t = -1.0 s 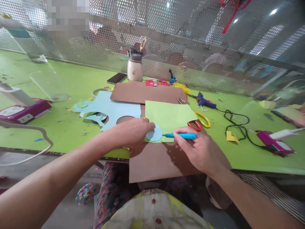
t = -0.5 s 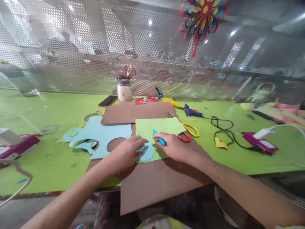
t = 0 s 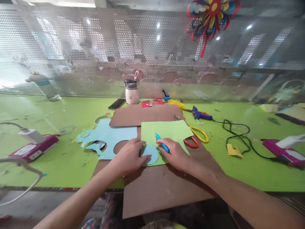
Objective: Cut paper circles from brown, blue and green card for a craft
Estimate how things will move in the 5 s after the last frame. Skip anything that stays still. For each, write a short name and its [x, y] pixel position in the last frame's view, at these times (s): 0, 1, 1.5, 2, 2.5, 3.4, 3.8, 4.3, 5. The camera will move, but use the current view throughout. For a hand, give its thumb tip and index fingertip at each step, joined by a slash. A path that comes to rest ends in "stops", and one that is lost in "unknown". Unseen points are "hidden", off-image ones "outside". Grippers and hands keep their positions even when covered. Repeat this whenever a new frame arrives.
blue pen: [163, 144] [165, 145] [170, 144] [169, 144] [168, 144] [124, 128] [128, 127] [133, 126] [133, 126]
blue paper circle: [150, 155] [150, 151] [131, 128] [132, 131] [132, 134] stops
left hand: [149, 155]/[147, 147] [152, 157]/[150, 144] [128, 133]/[128, 136] [126, 137]/[131, 136] [124, 134]/[129, 134] [118, 119]/[120, 115] [139, 132]/[140, 131] [136, 144]/[135, 138] [151, 134]/[152, 133]
right hand: [160, 148]/[155, 145] [161, 149]/[156, 146] [163, 146]/[159, 143] [163, 146]/[159, 144] [163, 147]/[158, 144] [134, 130]/[132, 128] [166, 136]/[163, 138] [171, 153]/[167, 147] [193, 128]/[188, 127]

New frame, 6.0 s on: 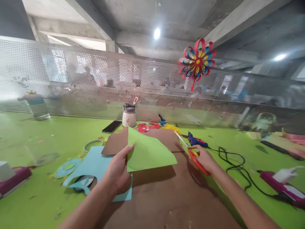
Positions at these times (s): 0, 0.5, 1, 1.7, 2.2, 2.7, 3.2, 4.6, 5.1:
green card sheet: [148, 153] [128, 138] [138, 133] [147, 141] [147, 140] [146, 140] [147, 140] [147, 147] [168, 162]
red and yellow scissors: [192, 154] [186, 172] [176, 175] [173, 170] [173, 170] [173, 169] [174, 170] [185, 160] [180, 164]
left hand: [136, 147]/[140, 143] [122, 138]/[124, 132] [129, 131]/[127, 127] [139, 139]/[135, 129] [143, 142]/[137, 133] [143, 141]/[139, 133] [143, 141]/[138, 132] [138, 143]/[139, 134] [144, 139]/[143, 139]
right hand: [190, 154]/[190, 149] [184, 178]/[177, 171] [169, 178]/[165, 172] [169, 171]/[164, 165] [170, 169]/[164, 166] [170, 169]/[163, 166] [169, 169]/[163, 166] [178, 160]/[176, 154] [176, 168]/[179, 153]

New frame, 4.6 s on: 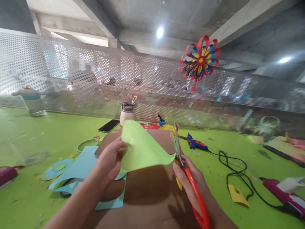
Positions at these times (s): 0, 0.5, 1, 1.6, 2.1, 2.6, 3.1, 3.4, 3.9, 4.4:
green card sheet: [142, 150] [165, 166] stops
red and yellow scissors: [182, 165] [178, 169] [170, 177] [170, 179] [173, 174] [171, 176] [171, 176] [171, 177] [172, 176] [175, 190]
left hand: [132, 146]/[134, 136] [138, 141]/[138, 141] [148, 161]/[150, 160] [145, 154]/[143, 160] [141, 155]/[136, 163] [151, 169]/[142, 172] [148, 165]/[145, 171] [148, 164]/[147, 171] [131, 147]/[128, 152] [127, 184]/[129, 172]
right hand: [175, 165]/[173, 158] [173, 174]/[177, 158] [176, 183]/[166, 167] [178, 185]/[166, 168] [174, 181]/[170, 165] [173, 183]/[167, 167] [174, 184]/[168, 167] [173, 185]/[167, 168] [170, 184]/[168, 169] [177, 199]/[172, 177]

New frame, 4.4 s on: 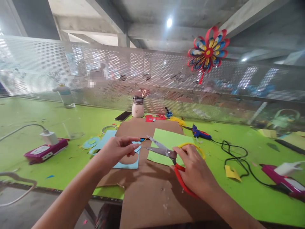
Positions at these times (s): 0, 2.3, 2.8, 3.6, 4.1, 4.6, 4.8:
green card sheet: [170, 146] [170, 146] [170, 146] [175, 148] [148, 128] [134, 118] [136, 119]
red and yellow scissors: [175, 158] [188, 156] [187, 156] [186, 154] [184, 151] [167, 152] [165, 151]
right hand: [176, 165]/[173, 150] [183, 159]/[183, 150] [182, 160]/[182, 150] [182, 157]/[183, 147] [177, 152]/[176, 147] [164, 153]/[163, 153] [160, 153]/[159, 151]

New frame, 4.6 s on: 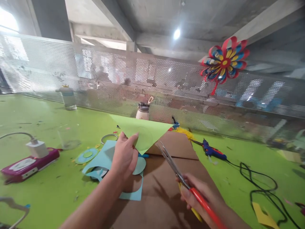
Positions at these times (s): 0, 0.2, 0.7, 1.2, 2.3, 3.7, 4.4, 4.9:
green card sheet: [143, 132] [145, 134] [155, 141] [156, 142] stops
left hand: [141, 133]/[135, 128] [147, 136]/[142, 127] [154, 140]/[149, 130] [156, 142]/[151, 131] [156, 142]/[150, 131] [157, 142]/[153, 131] [157, 142]/[153, 132] [159, 144]/[155, 135]

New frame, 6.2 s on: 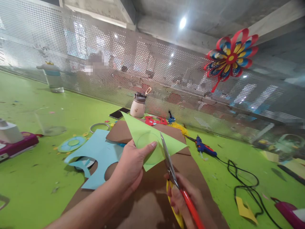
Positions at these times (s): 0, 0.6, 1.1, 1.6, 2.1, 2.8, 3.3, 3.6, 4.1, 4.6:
green card sheet: [151, 140] [151, 140] [151, 140] [151, 140] [149, 137] [147, 135] [147, 135] [147, 136] [145, 135] [142, 132]
left hand: [159, 142]/[157, 137] [159, 142]/[157, 137] [159, 141]/[158, 137] [159, 141]/[158, 137] [159, 142]/[158, 138] [159, 140]/[157, 135] [159, 140]/[155, 133] [158, 140]/[155, 132] [158, 140]/[155, 134] [154, 136]/[149, 126]

